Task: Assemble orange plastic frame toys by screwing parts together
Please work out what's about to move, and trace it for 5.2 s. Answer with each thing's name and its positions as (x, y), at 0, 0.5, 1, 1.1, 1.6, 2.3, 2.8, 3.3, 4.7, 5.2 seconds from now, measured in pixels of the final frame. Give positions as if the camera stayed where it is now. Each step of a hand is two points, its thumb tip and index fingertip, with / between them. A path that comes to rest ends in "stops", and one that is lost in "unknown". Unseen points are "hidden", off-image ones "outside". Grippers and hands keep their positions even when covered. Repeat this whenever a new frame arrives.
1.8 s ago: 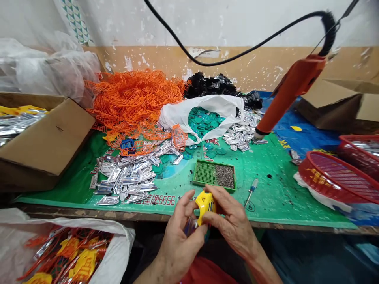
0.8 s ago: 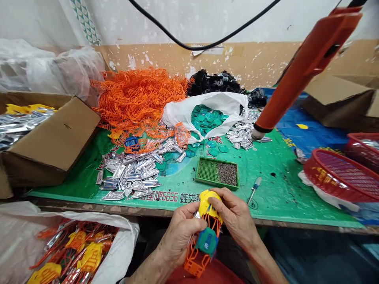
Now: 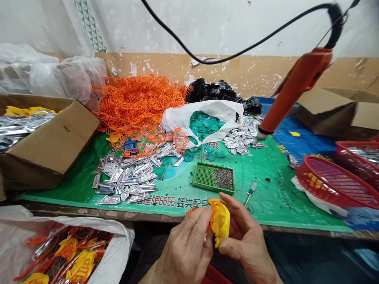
orange frame toy car with yellow hood and green canopy: (212, 222) (209, 218) (207, 216) (207, 216) (209, 216) (212, 223) (215, 228) (220, 237) (193, 257) (196, 252)
left hand: (205, 235)/(216, 210) (212, 243)/(229, 225) (214, 241)/(228, 220) (212, 241)/(228, 221) (215, 241)/(227, 223) (223, 248)/(233, 236) (224, 252)/(240, 245) (217, 245)/(219, 256) (207, 226)/(209, 233) (206, 222)/(212, 227)
right hand: (220, 248)/(221, 198) (231, 256)/(224, 201) (228, 258)/(221, 203) (228, 257)/(221, 203) (227, 257)/(224, 204) outside/(232, 219) (237, 255)/(239, 246) (223, 248)/(231, 240) (208, 215)/(213, 226) (211, 227)/(207, 214)

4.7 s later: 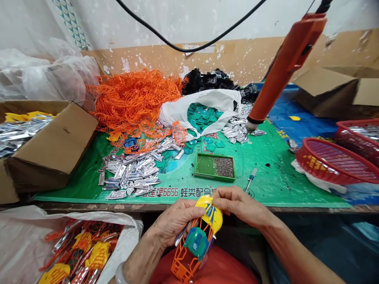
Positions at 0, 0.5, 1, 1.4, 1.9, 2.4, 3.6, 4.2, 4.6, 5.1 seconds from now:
orange frame toy car with yellow hood and green canopy: (198, 238) (200, 234) (199, 228) (196, 222) (195, 218) (192, 206) (193, 197) (192, 196) (193, 196) (191, 200)
orange electric screwdriver: (285, 69) (285, 69) (285, 69) (285, 69) (285, 69) (277, 73) (223, 104) (222, 104) (222, 103) (183, 78)
left hand: (209, 211)/(212, 217) (208, 207)/(214, 211) (206, 207)/(212, 209) (205, 200)/(205, 206) (203, 193)/(207, 198) (197, 184)/(201, 192) (198, 177)/(200, 187) stops
right hand: (209, 201)/(215, 211) (213, 211)/(209, 201) (211, 209)/(206, 198) (207, 201)/(203, 193) (224, 180)/(221, 170) (257, 92)/(281, 67) (213, 124)/(220, 116) (212, 126)/(218, 122) (212, 125)/(219, 119) (220, 132)/(226, 114)

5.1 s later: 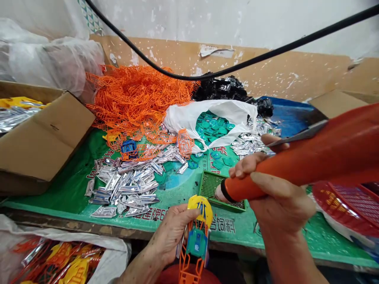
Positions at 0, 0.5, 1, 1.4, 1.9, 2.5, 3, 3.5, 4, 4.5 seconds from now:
orange electric screwdriver: hidden hidden hidden hidden hidden hidden hidden (287, 145) (276, 144) (277, 144)
right hand: (253, 173)/(267, 151) (237, 184)/(253, 150) (234, 188)/(252, 154) (234, 190)/(248, 163) (227, 192)/(231, 184) (228, 189)/(237, 168) (254, 168)/(268, 151) (238, 151)/(244, 148) (234, 151)/(240, 148) (233, 152)/(239, 151)

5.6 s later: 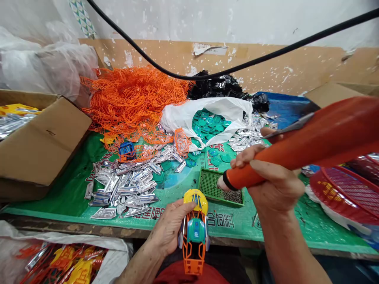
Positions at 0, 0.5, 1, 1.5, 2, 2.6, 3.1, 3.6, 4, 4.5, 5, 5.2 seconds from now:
orange electric screwdriver: (302, 144) (297, 166) (291, 169) (300, 182) (296, 182) (286, 137) (263, 140) (259, 142) (258, 142) (301, 137) (284, 163) (279, 164)
left hand: (199, 203)/(201, 205) (199, 204)/(199, 205) (199, 203)/(199, 205) (200, 204)/(198, 207) (198, 204)/(197, 208) (199, 206)/(201, 211) (201, 207)/(202, 211) (201, 207)/(203, 212) (196, 204)/(201, 210) stops
right hand: (251, 160)/(261, 139) (242, 184)/(254, 150) (234, 186)/(246, 163) (225, 196)/(232, 177) (223, 195)/(228, 179) (244, 148)/(251, 144) (232, 148)/(237, 144) (230, 150)/(233, 148) (229, 150)/(233, 147) (250, 154)/(260, 136) (228, 187)/(239, 159) (225, 187)/(235, 155)

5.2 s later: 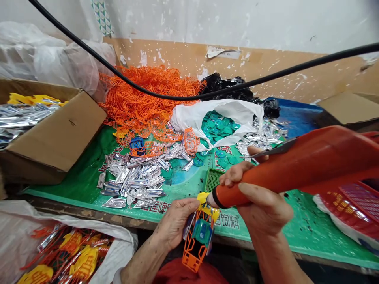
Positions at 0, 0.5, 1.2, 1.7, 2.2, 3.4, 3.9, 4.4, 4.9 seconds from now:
orange frame toy car with yellow hood and green canopy: (201, 232) (201, 232) (201, 233) (201, 233) (184, 230) outside outside hidden hidden
orange electric screwdriver: (299, 166) (303, 167) (307, 186) (318, 172) (342, 113) hidden hidden hidden (356, 99)
left hand: (204, 203)/(206, 206) (205, 204)/(205, 207) (206, 203)/(208, 207) (204, 204)/(205, 206) (192, 205)/(195, 208) outside/(69, 277) outside (81, 278)/(90, 265) (150, 151)/(147, 145)
right hand: (241, 185)/(253, 155) (238, 186)/(250, 157) (224, 194)/(231, 178) (241, 185)/(251, 163) (256, 172)/(308, 143) (87, 263)/(102, 246) (71, 256)/(68, 262) (102, 254)/(89, 258) (202, 176)/(197, 173)

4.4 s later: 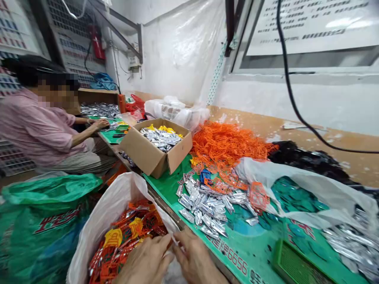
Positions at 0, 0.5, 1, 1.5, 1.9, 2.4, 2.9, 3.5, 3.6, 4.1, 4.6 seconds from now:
blue and black plastic part: (205, 176) (205, 176) (201, 163) (213, 186) (215, 187) (227, 189) (244, 211) (266, 218) (268, 214) (207, 184) (166, 181)
bare orange plastic frame: hidden hidden (200, 165) (214, 191) (217, 190) (227, 185) (243, 209) (228, 212) (235, 221) (183, 229) (171, 226)
translucent green canopy piece: hidden hidden hidden hidden (282, 234) (263, 235) (258, 243) (279, 257) (281, 255) hidden hidden
left hand: (173, 255)/(176, 249) (222, 185)/(219, 178) (221, 176)/(217, 172) (219, 177)/(215, 173) (223, 176)/(219, 172) (228, 176)/(226, 173) (248, 203)/(241, 191) (232, 206)/(235, 211) (239, 214)/(238, 218) (192, 217)/(187, 210) (177, 207)/(183, 207)
right hand: (177, 249)/(168, 244) (282, 238)/(271, 232) (300, 236)/(303, 233) (289, 232)/(292, 228) (291, 232)/(279, 222) (267, 224)/(257, 220) (255, 226)/(244, 218) (276, 239)/(263, 228) (278, 236)/(265, 224) (210, 196)/(204, 194) (173, 189)/(173, 186)

